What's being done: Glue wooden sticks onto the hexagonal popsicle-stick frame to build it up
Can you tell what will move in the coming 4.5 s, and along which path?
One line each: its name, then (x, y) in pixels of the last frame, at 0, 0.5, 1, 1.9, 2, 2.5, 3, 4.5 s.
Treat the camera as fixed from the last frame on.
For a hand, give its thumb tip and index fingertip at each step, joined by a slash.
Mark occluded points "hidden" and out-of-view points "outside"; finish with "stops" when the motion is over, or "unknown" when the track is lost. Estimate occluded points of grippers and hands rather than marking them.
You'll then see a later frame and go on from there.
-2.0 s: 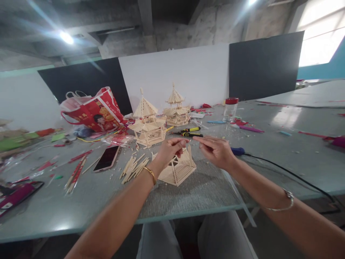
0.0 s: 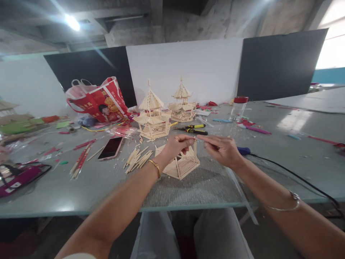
left hand: (196, 142)/(196, 141) (195, 141)/(196, 141) (194, 139)/(195, 141) (189, 137)/(193, 140) (190, 137)/(193, 140) (181, 139)/(180, 141) (166, 144)/(165, 144) (178, 138)/(176, 140)
right hand: (207, 144)/(197, 137) (208, 143)/(198, 136) (208, 143)/(198, 137) (205, 149)/(195, 147) (205, 150)/(195, 149) (204, 154)/(197, 154) (204, 163)/(207, 166) (208, 148)/(203, 147)

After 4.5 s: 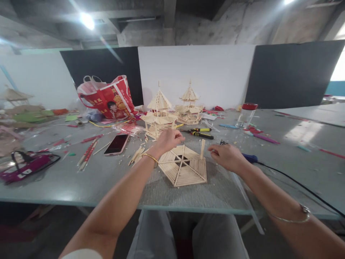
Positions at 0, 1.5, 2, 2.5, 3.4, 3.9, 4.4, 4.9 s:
left hand: (185, 139)/(183, 141) (201, 139)/(202, 134) (201, 139)/(201, 135) (202, 141)/(202, 138) (175, 124)/(172, 130) (151, 147)/(149, 149) (148, 151)/(148, 152) (162, 144)/(163, 143)
right hand: (214, 152)/(208, 150) (213, 149)/(207, 146) (214, 150)/(209, 147) (214, 152)/(208, 149) (210, 157)/(204, 158) (211, 155)/(206, 154) (212, 154)/(206, 153) (214, 151)/(208, 149)

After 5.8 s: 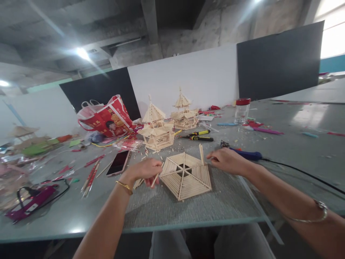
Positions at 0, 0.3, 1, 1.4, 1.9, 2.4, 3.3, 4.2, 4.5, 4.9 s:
short wooden stick: (157, 175) (157, 178) (157, 169) (156, 168) (157, 167) (158, 179) (164, 189) (184, 161) (192, 171) (191, 172)
left hand: (160, 174)/(160, 176) (161, 174)/(162, 177) (160, 167)/(158, 169) (160, 166)/(158, 167) (161, 166)/(158, 166) (165, 175)/(160, 177) (169, 193)/(166, 190) (189, 167)/(185, 166) (197, 173)/(193, 175) (195, 177)/(193, 179)
right hand: (214, 160)/(207, 161) (214, 162)/(208, 165) (214, 165)/(208, 169) (215, 167)/(212, 173) (216, 169)/(212, 174) stops

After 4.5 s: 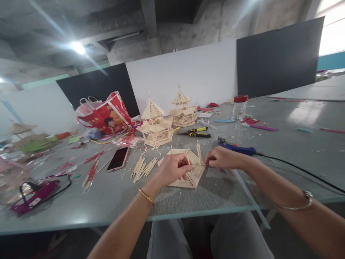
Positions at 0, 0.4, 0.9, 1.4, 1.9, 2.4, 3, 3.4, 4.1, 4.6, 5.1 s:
short wooden stick: (190, 165) (189, 166) (188, 170) (190, 170) (190, 170) (191, 169) (191, 169) (191, 168) (183, 161) stops
left hand: (194, 167)/(190, 168) (193, 170)/(190, 172) (192, 174)/(190, 175) (192, 174)/(191, 175) (193, 174)/(191, 175) (195, 172)/(192, 174) (194, 171)/(192, 174) (195, 172)/(192, 174) (184, 160)/(183, 163) (183, 159)/(181, 161) (186, 162)/(184, 165)
right hand: (213, 164)/(209, 168) (213, 164)/(210, 169) (211, 165)/(209, 170) (212, 165)/(209, 170) (212, 164)/(209, 169) (214, 164)/(209, 168) (213, 164)/(209, 168) (213, 164)/(209, 168) (203, 177)/(202, 183) (199, 179)/(198, 187) (212, 182)/(211, 188)

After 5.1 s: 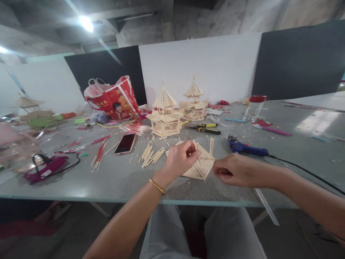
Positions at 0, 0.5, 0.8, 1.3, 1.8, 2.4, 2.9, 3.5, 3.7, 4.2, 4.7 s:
short wooden stick: (195, 149) (193, 148) (193, 148) (194, 150) (210, 147) (204, 151) (205, 152) hidden hidden hidden hidden
left hand: (198, 152)/(195, 155) (196, 150)/(193, 152) (196, 150)/(194, 152) (197, 153)/(194, 155) (210, 153)/(207, 155) (206, 154)/(203, 156) (206, 156)/(203, 159) (208, 162)/(206, 163) (209, 162)/(206, 164) (209, 163)/(204, 164) (208, 163)/(203, 164)
right hand: (221, 175)/(220, 180) (214, 179)/(205, 182) (216, 178)/(203, 176) (223, 209)/(236, 218) (224, 203)/(227, 211) (213, 177)/(216, 188) (214, 175)/(211, 182) (214, 176)/(212, 182) (215, 176)/(212, 183) (214, 176)/(212, 183) (215, 179)/(212, 182)

